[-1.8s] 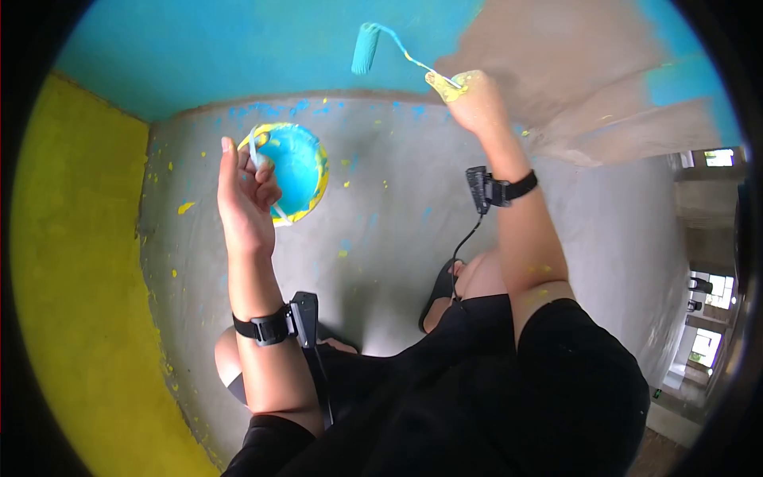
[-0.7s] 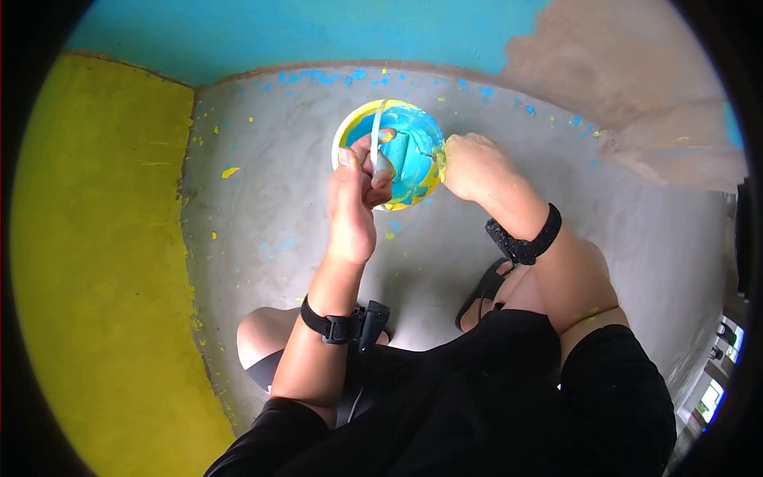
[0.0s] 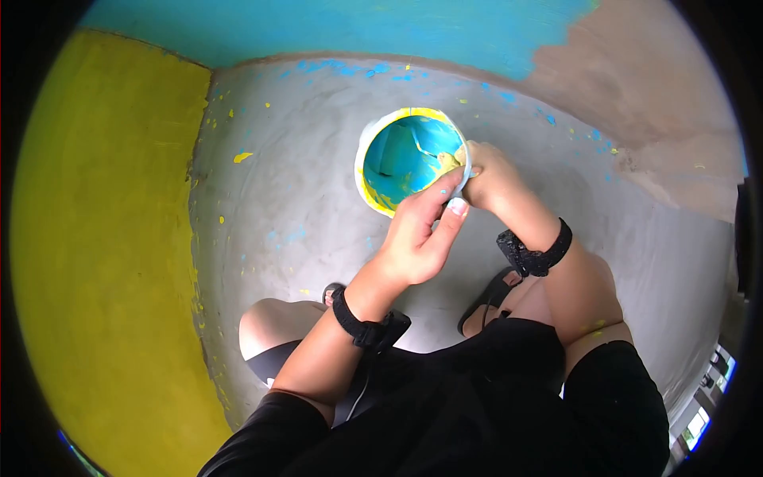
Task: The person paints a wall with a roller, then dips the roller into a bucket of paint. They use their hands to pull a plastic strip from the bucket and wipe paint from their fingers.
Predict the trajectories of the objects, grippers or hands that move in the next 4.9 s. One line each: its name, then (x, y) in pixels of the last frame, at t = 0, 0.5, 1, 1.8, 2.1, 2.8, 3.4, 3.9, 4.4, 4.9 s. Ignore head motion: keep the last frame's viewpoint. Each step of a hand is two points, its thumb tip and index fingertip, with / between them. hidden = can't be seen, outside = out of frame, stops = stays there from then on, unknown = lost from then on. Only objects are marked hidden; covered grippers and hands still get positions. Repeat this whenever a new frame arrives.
white paint bucket with yellow-stained rim: (411, 161) (397, 153) (406, 174) (426, 187) (404, 179) (379, 172) (391, 187) (395, 177) (394, 164) (405, 164)
small blue paint roller: (424, 153) (412, 143) (429, 160) (427, 166) (426, 168) (414, 151) (422, 174) (442, 173) (422, 168) (420, 166)
left hand: (458, 204)/(464, 172) (462, 200)/(458, 165) (450, 188)/(436, 151) (452, 191)/(452, 159) (453, 194)/(460, 178) (415, 166)/(421, 150) (443, 186)/(458, 172) (406, 163)/(413, 151) (389, 149)/(404, 140) (378, 143)/(394, 137)
right hand: (455, 177)/(452, 172) (427, 166)/(423, 166) (447, 183)/(460, 179) (484, 195)/(488, 188) (446, 185)/(451, 181) (442, 172)/(450, 172) (446, 180)/(450, 176) (461, 173)/(463, 173) (442, 176)/(454, 174) (440, 170)/(451, 165)

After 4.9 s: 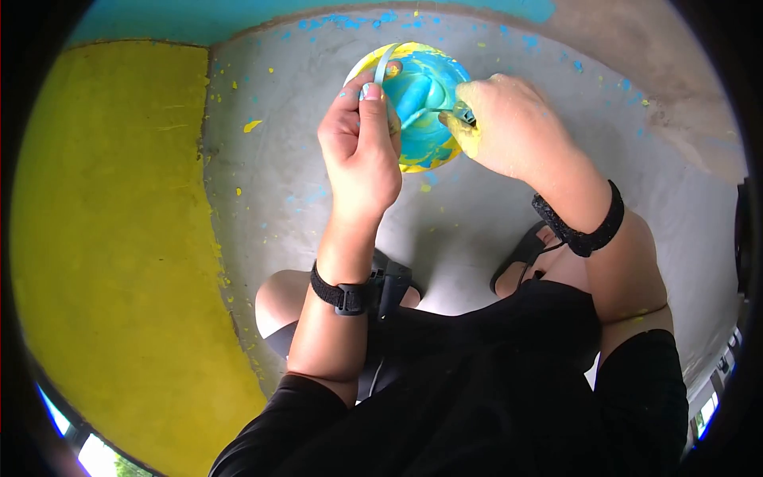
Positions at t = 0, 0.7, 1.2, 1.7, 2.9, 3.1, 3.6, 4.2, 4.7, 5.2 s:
white paint bucket with yellow-stained rim: (410, 107) (411, 100) (405, 110) (431, 134) (439, 134) (430, 105) (427, 128) (424, 111) (409, 131) (405, 114)
small blue paint roller: (432, 111) (429, 110) (434, 103) (450, 142) (444, 110) (451, 115) (434, 111) (437, 115) (422, 103) (427, 114)
left hand: (372, 86)/(394, 78) (378, 86)/(402, 80) (366, 89)/(388, 79) (404, 95)/(419, 90) (422, 110)/(436, 104) (405, 100)/(420, 91) (405, 103)/(418, 93) (389, 103)/(409, 94) (385, 104)/(400, 96) (381, 105)/(394, 98)
right hand: (457, 114)/(470, 107) (460, 119)/(466, 108) (460, 107)/(465, 98) (478, 133)/(481, 128) (471, 123)/(473, 120) (471, 117)/(477, 112) (454, 111)/(463, 115) (448, 105)/(466, 110) (444, 94)/(457, 118) (438, 100)/(457, 110)

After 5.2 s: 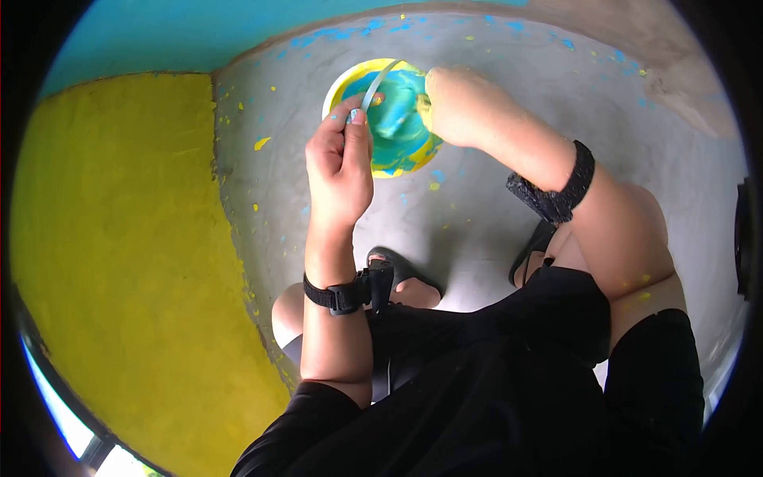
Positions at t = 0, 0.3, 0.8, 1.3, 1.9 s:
white paint bucket with yellow-stained rim: (384, 118) (384, 120) (385, 124) (385, 147) (385, 128)
small blue paint roller: (410, 114) (398, 112) (412, 129) (397, 114) (406, 130)
right hand: (418, 99)/(440, 107) (417, 93)/(434, 103) (416, 111)/(438, 117) (409, 97)/(428, 109) (414, 114)/(441, 124)

